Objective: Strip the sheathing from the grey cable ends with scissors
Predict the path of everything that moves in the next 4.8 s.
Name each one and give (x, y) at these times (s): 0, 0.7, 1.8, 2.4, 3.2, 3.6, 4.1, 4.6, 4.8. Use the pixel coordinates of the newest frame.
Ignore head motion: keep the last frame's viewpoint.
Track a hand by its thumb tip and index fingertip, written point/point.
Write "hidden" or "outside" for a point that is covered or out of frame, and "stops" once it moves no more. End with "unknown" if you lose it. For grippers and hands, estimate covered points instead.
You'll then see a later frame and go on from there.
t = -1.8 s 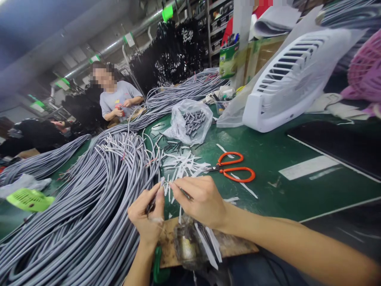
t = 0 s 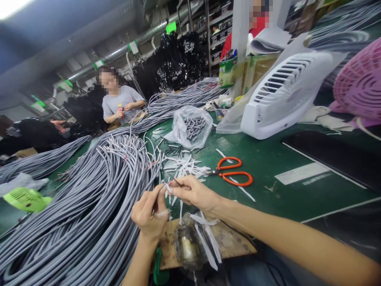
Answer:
orange-handled scissors: (229, 172) (229, 172) (229, 172) (229, 172) (229, 172) (222, 169) (183, 178) (163, 180) (163, 208)
grey cable: (163, 188) (158, 189) (165, 194) (158, 189) (178, 201) (160, 190) (149, 187) (147, 193) (150, 190)
thin metal pick: (177, 183) (176, 193) (181, 181) (182, 180) (196, 178) (211, 188) stops
left hand: (162, 190)/(166, 185) (159, 185)/(163, 191) (167, 196)/(172, 198) (156, 189)/(163, 192) (180, 199)/(181, 211) (164, 193)/(163, 182) (149, 190)/(147, 201) (151, 194)/(156, 196) (152, 192)/(147, 197)
right hand: (166, 190)/(170, 193) (170, 190)/(169, 197) (168, 188)/(177, 194) (173, 180)/(188, 189) (190, 176)/(199, 184) (235, 173)/(223, 171) (170, 180)/(183, 176) (161, 180)/(164, 180) (164, 198)/(161, 201)

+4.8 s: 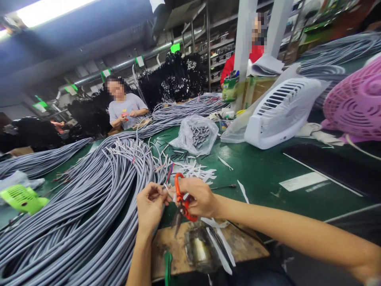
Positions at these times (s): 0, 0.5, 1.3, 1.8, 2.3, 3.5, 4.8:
orange-handled scissors: (182, 204) (182, 185) (186, 175) (187, 176) (183, 177) (179, 193) (157, 139)
left hand: (166, 190)/(161, 196) (168, 190)/(158, 197) (174, 191)/(161, 191) (173, 184)/(171, 183) (164, 180)/(163, 182) (158, 197)/(164, 200) (169, 187)/(171, 186)
right hand: (180, 196)/(178, 198) (178, 183)/(180, 180) (168, 181)/(179, 178) (171, 181)/(181, 180) (167, 184)/(178, 181) (170, 196)/(181, 194) (153, 136)/(155, 136)

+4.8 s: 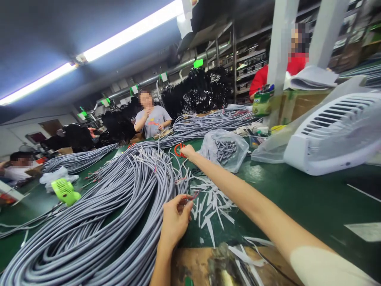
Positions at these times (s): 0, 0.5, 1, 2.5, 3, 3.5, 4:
orange-handled scissors: (179, 150) (173, 143) (166, 135) hidden hidden hidden hidden
grey cable: hidden hidden hidden hidden (171, 278) outside (250, 195)
thin metal pick: hidden hidden hidden (250, 208) (248, 200) (247, 191) hidden

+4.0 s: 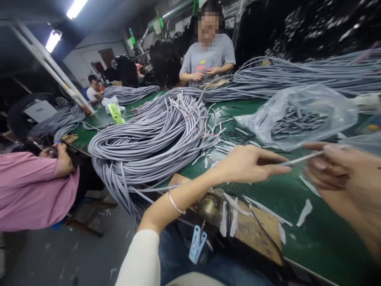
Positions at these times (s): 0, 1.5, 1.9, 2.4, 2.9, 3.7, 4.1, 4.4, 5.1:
grey cable: (286, 164) (266, 147) (269, 149) (270, 150) (272, 153) (271, 151) (268, 147) (282, 154) (280, 155)
thin metal pick: hidden hidden hidden hidden hidden hidden (330, 155) (348, 153) (338, 156)
left hand: (288, 170)/(291, 167) (269, 152)/(275, 145) (269, 153)/(279, 145) (270, 154)/(281, 146) (277, 157)/(281, 153) (270, 154)/(268, 156) (267, 150)/(264, 154) (277, 157)/(273, 163) (280, 158)/(275, 159)
right hand: (310, 147)/(294, 152) (287, 151)/(276, 158) (285, 154)/(273, 164) (283, 156)/(274, 167) (284, 156)/(274, 170) (286, 156)/(273, 166) (297, 144)/(284, 153) (304, 141)/(294, 158) (304, 139)/(294, 159)

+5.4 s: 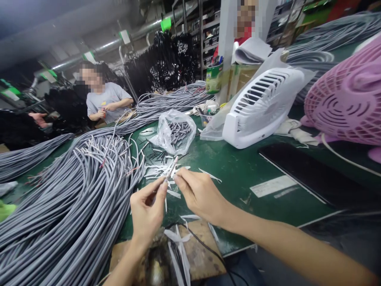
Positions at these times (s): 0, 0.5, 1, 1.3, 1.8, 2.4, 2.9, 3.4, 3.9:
grey cable: (167, 177) (169, 179) (167, 182) (155, 172) (160, 179) (161, 178) (167, 180) (166, 181) (165, 182)
thin metal pick: (189, 177) (186, 186) (188, 187) (187, 186) (185, 185) (185, 188) (187, 189) (186, 195) (183, 198)
left hand: (166, 184)/(167, 177) (168, 187)/(170, 179) (167, 190)/(170, 183) (163, 176)/(164, 177) (162, 182)/(164, 189) (163, 183)/(164, 180) (169, 184)/(170, 182) stops
right hand: (176, 175)/(176, 184) (174, 179)/(175, 188) (173, 184)/(173, 192) (169, 208)/(164, 220) (170, 180)/(169, 188) (170, 182)/(171, 190) (172, 182)/(172, 190) (171, 185)/(170, 192) (172, 189)/(168, 193)

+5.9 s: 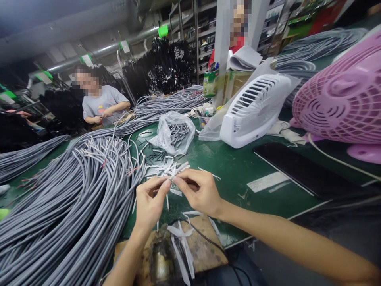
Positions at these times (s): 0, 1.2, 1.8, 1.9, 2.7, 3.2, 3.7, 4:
thin metal pick: (191, 184) (187, 190) (189, 190) (191, 197) (187, 181) (184, 180) (182, 179) (188, 186)
left hand: (173, 182)/(175, 181) (170, 180)/(171, 182) (169, 182)/(169, 188) (168, 180)/(168, 186) (168, 176)/(168, 178) (165, 174)/(163, 178) (171, 178)/(169, 175) (171, 178)/(167, 175)
right hand: (175, 179)/(175, 186) (173, 184)/(172, 189) (174, 187)/(174, 195) (174, 192)/(172, 201) (174, 173)/(171, 178) (173, 200)/(171, 206) (167, 178)/(168, 170) (174, 182)/(170, 185)

